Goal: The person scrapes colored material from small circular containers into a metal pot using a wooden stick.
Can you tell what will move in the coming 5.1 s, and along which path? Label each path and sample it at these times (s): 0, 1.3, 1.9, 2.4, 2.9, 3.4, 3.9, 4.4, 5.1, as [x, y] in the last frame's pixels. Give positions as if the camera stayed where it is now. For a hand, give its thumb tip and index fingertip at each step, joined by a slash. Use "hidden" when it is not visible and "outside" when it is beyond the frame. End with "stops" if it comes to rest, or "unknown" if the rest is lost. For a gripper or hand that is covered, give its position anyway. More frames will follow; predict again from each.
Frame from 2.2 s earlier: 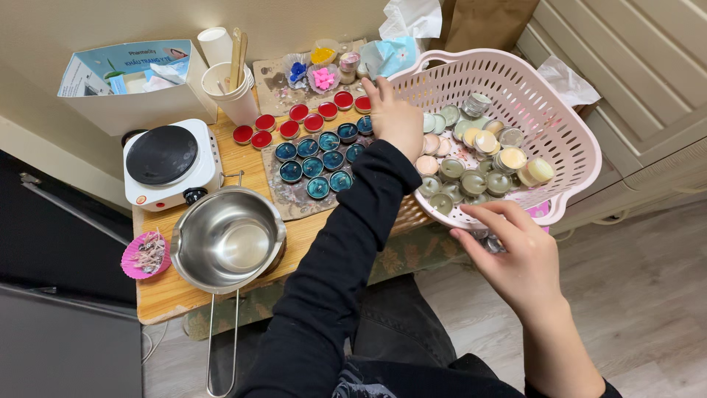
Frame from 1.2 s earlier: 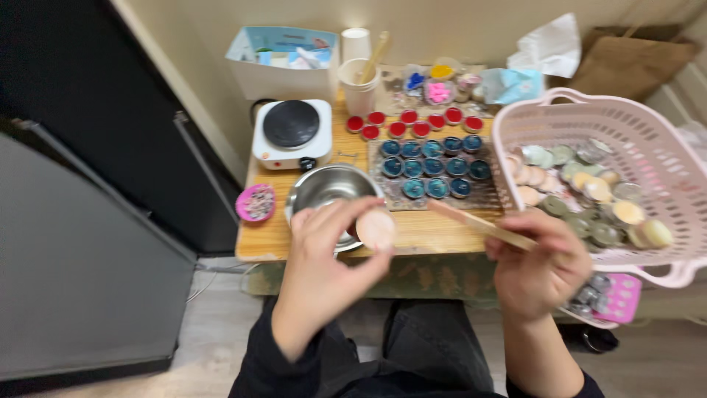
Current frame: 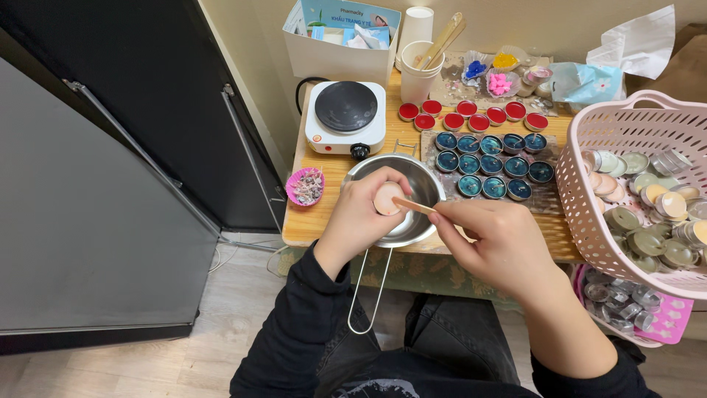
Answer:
wooden stick: [416, 207] [407, 202] [405, 201] [403, 204] [405, 202] [408, 192] [418, 194] [413, 206] [405, 215]
small round metal tealight tin: [388, 199] [387, 200] [388, 201] [387, 204] [386, 206] [384, 183] [386, 187] [390, 200] [388, 211]
peach wax disc: [388, 199] [387, 200] [388, 201] [387, 204] [386, 206] [384, 183] [386, 187] [390, 200] [388, 211]
left hand: [406, 208]/[405, 188] [394, 206]/[398, 193] [395, 205]/[399, 194] [393, 211]/[398, 197] [386, 216]/[397, 201] [386, 174]/[388, 173] [394, 179]/[394, 173] [398, 210]/[403, 196] [392, 221]/[402, 206]
right hand: [435, 220]/[437, 213] [422, 210]/[419, 210] [419, 208]/[418, 211] [418, 214]/[416, 206] [421, 211]/[418, 202] [425, 202]/[423, 194] [435, 205]/[436, 194] [432, 216]/[431, 205] [425, 229]/[422, 215]

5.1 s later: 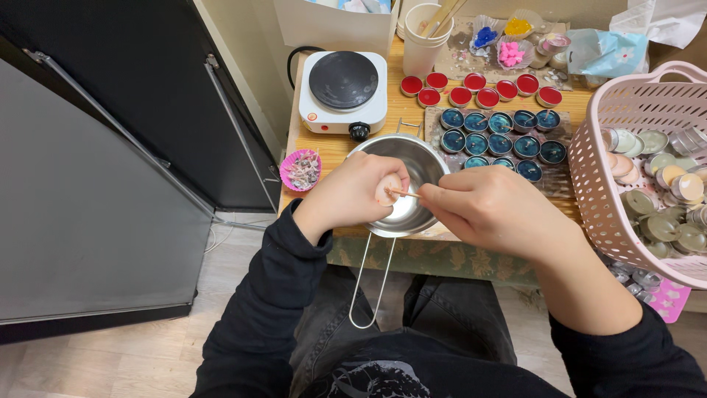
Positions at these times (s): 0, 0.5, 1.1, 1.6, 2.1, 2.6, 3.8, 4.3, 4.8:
wooden stick: [407, 195] [403, 193] [420, 176] [419, 173] [416, 178] [411, 176] [404, 173] [407, 174] [425, 173]
small round metal tealight tin: [388, 190] [389, 189] [385, 177] [390, 167] [390, 168] [386, 166] [382, 167] [382, 174] [365, 165]
peach wax disc: [388, 190] [389, 189] [385, 177] [390, 167] [390, 168] [386, 166] [382, 167] [382, 174] [405, 174]
left hand: [392, 201]/[403, 185] [390, 202]/[403, 187] [389, 182]/[399, 168] [399, 167]/[404, 156] [395, 166]/[398, 154] [391, 168]/[393, 155] [389, 177]/[394, 161] [380, 193]/[385, 175] [373, 192]/[381, 164]
right hand: [428, 210]/[425, 195] [425, 208]/[424, 194] [449, 192]/[443, 179] [442, 181]/[441, 178] [439, 185]/[432, 185] [431, 183]/[423, 184] [420, 182]/[418, 173] [428, 185]/[420, 170] [446, 184]/[442, 175]

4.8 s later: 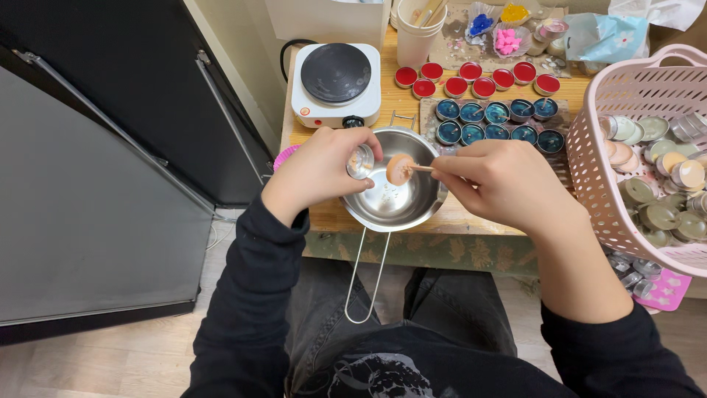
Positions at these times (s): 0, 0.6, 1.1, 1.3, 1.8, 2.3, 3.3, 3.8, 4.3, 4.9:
wooden stick: [421, 168] [410, 176] [418, 164] [418, 162] [416, 169] [439, 168] [448, 169] [415, 179] [405, 180] [412, 177]
small round metal tealight tin: [360, 161] [377, 181] [370, 172] [359, 161] [356, 153] [353, 152] [379, 178] [380, 174] [382, 175] [368, 159]
peach wax disc: [400, 169] [392, 177] [391, 171] [389, 166] [389, 160] [388, 155] hidden hidden hidden [377, 185]
left hand: [369, 188]/[376, 160] [387, 194]/[393, 165] [388, 185]/[387, 157] [389, 187]/[387, 154] [394, 179]/[396, 151] [392, 175]/[393, 143] [388, 198]/[389, 165] [395, 186]/[390, 163] [386, 186]/[393, 161] [378, 173]/[378, 146]
right hand: [442, 179]/[438, 169] [428, 184]/[427, 176] [436, 173]/[436, 162] [435, 176]/[426, 157] [434, 187]/[430, 166] [455, 187]/[447, 175] [469, 184]/[454, 184] [433, 190]/[434, 187] [425, 186]/[426, 176] [431, 183]/[431, 169]

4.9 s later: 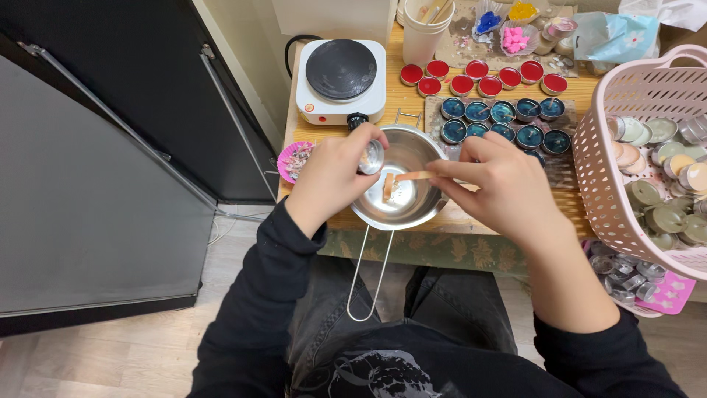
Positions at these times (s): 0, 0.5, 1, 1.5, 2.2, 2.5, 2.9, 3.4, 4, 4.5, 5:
wooden stick: [414, 176] [399, 170] [395, 176] [405, 167] [425, 180] [418, 196] [419, 196] [417, 197] stops
small round metal tealight tin: [370, 157] [355, 168] [350, 176] [353, 178] [360, 179] [373, 183] stops
left hand: [381, 171]/[381, 144] [381, 177]/[369, 160] [380, 181]/[364, 164] [381, 182]/[365, 169] [384, 182]/[373, 162] [388, 188]/[383, 168] [387, 188]/[383, 166] [386, 189]/[381, 166] [388, 190]/[380, 165] stops
right hand: [434, 182]/[434, 168] [423, 179]/[415, 165] [416, 187]/[414, 177] [410, 172]/[415, 166] [435, 183]/[439, 181] [425, 196]/[430, 193] [428, 196]/[434, 193] [426, 196]/[427, 195] [427, 195]/[422, 198] [425, 193]/[419, 199] [431, 194]/[423, 195]

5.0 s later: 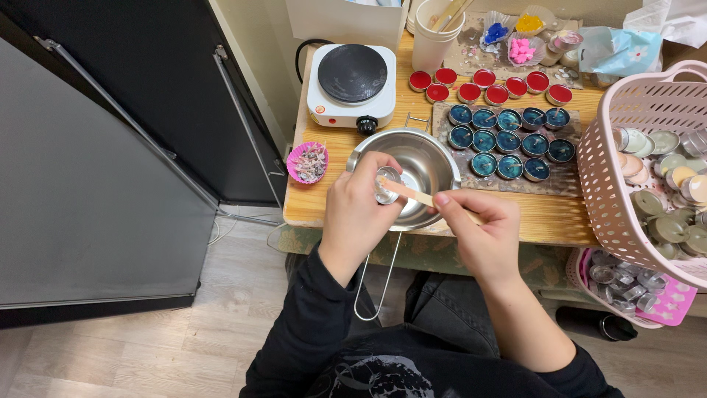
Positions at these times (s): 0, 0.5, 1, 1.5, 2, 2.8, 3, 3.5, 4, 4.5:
wooden stick: [423, 199] [407, 180] [407, 184] [416, 192] [414, 198] [418, 202] [413, 205] [424, 193] [413, 197] [417, 198]
small round metal tealight tin: [387, 186] [354, 180] [353, 183] [374, 192] [384, 195] stops
left hand: [403, 195]/[393, 167] [375, 181]/[361, 163] [376, 185]/[361, 166] [392, 197]/[383, 174] [399, 205]/[394, 180] stops
right hand: [441, 199]/[433, 200] [427, 189]/[427, 179] [422, 190]/[422, 183] [444, 194]/[444, 192] [439, 199]/[440, 199] [447, 201]/[444, 198] [441, 204]/[439, 201] [456, 195]/[451, 189] [443, 199]/[439, 196] [449, 198]/[446, 194]

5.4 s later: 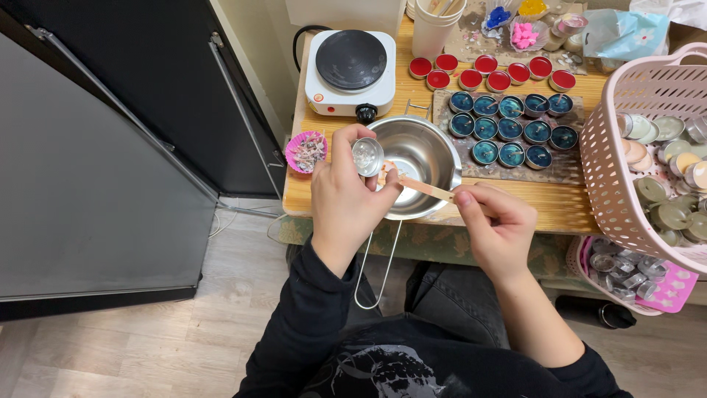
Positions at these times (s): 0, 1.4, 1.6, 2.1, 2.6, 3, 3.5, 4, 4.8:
wooden stick: [429, 189] [418, 183] [416, 184] [425, 168] [395, 153] [396, 155] [457, 152] [566, 171] outside
small round metal tealight tin: [367, 156] [365, 155] [367, 155] [363, 156] [350, 164] [348, 171] [448, 288] [506, 214] hidden
left hand: [396, 172]/[371, 137] [385, 169]/[366, 135] [388, 170]/[366, 135] [386, 167]/[364, 137] [368, 177]/[349, 145] [371, 183]/[351, 153] [465, 329]/[449, 261] [523, 234]/[504, 197] [605, 226]/[591, 168]
right hand: [462, 196]/[457, 191] [441, 202]/[446, 188] [439, 203]/[442, 191] [444, 186]/[449, 172] [407, 159]/[412, 157] [408, 165]/[413, 163] [483, 164]/[480, 153] [581, 205]/[579, 182] outside

